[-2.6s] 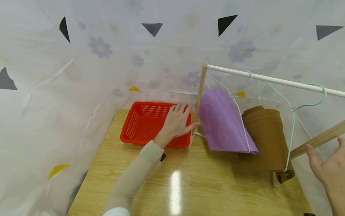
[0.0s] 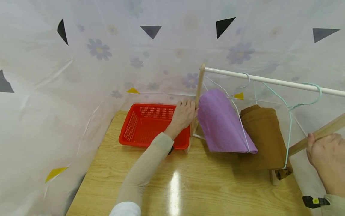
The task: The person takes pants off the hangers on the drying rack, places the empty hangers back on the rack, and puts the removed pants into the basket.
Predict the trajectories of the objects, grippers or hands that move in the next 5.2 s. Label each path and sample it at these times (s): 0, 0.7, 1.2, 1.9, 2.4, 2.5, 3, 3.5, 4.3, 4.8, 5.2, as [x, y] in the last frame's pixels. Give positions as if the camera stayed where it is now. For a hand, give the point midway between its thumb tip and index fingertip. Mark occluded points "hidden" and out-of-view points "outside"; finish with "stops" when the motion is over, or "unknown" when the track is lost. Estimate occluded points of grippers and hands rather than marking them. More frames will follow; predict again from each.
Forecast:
wooden drying rack with white rail: [261, 79] [262, 79] [261, 78] [262, 77] [263, 77] [263, 77] [265, 77] [267, 76] [269, 76] stops
right hand: [323, 139] [321, 132] [318, 128] [314, 124] [311, 122] stops

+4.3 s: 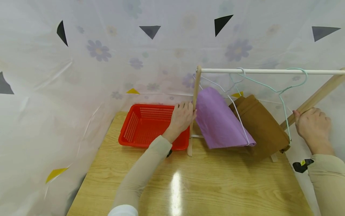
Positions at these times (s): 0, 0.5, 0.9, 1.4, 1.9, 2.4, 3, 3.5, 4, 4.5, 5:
left hand: [194, 109] [195, 109] [194, 109] [194, 109] [194, 109] [194, 112] [184, 118] [168, 126] [148, 131] [130, 136] [124, 137]
right hand: [308, 115] [308, 114] [308, 114] [307, 115] [308, 115] [310, 115] [310, 117] [303, 120] [293, 124] [281, 128] [264, 129]

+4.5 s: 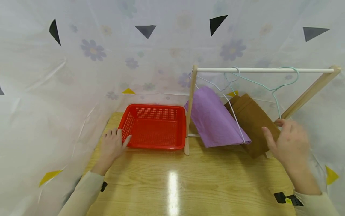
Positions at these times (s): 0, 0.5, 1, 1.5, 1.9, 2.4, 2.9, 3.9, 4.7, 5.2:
left hand: [126, 136] [120, 138] [116, 141] stops
right hand: [275, 126] [259, 126] [249, 125] [240, 120] [236, 117] [234, 117] [236, 120] [241, 121] [243, 120] [250, 119]

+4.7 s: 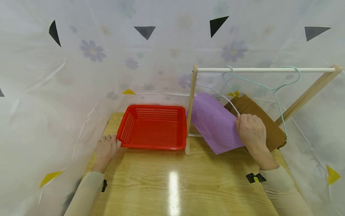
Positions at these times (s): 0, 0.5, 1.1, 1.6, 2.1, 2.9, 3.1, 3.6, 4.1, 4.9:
purple pants: [216, 124] [220, 123] [224, 125] [228, 130] [232, 139] [236, 152] [237, 154] [238, 162] [237, 164] [228, 162]
white wire hanger: [222, 95] [227, 92] [234, 94] [238, 97] [240, 106] [241, 121] [241, 123] [240, 131] [238, 134] [229, 133]
right hand: [244, 120] [251, 119] [258, 122] [266, 129] [269, 138] [275, 154] [275, 156] [277, 161] [275, 163] [264, 162]

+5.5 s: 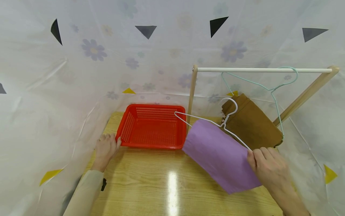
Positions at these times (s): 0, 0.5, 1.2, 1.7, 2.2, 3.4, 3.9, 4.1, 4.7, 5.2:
purple pants: [220, 156] [216, 154] [210, 150] [207, 148] [205, 147] [203, 146] [203, 146] [204, 146] [203, 148] [201, 150]
white wire hanger: [223, 126] [219, 124] [214, 121] [212, 119] stops
left hand: [117, 140] [122, 138] [140, 137] [152, 135] [165, 137] [187, 140] [187, 137] [186, 137] [188, 139] [188, 141]
right hand: [258, 157] [254, 154] [246, 150] [244, 150] [242, 148] [238, 150] stops

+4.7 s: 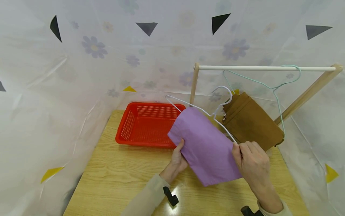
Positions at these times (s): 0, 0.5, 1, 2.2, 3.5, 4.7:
purple pants: [204, 147] [202, 149] [202, 149] [198, 148] [185, 142] [183, 143]
left hand: [188, 137] [189, 140] [190, 139] [187, 131] [170, 125] [165, 128]
right hand: [240, 149] [239, 150] [239, 150] [238, 151] [244, 149] [248, 146]

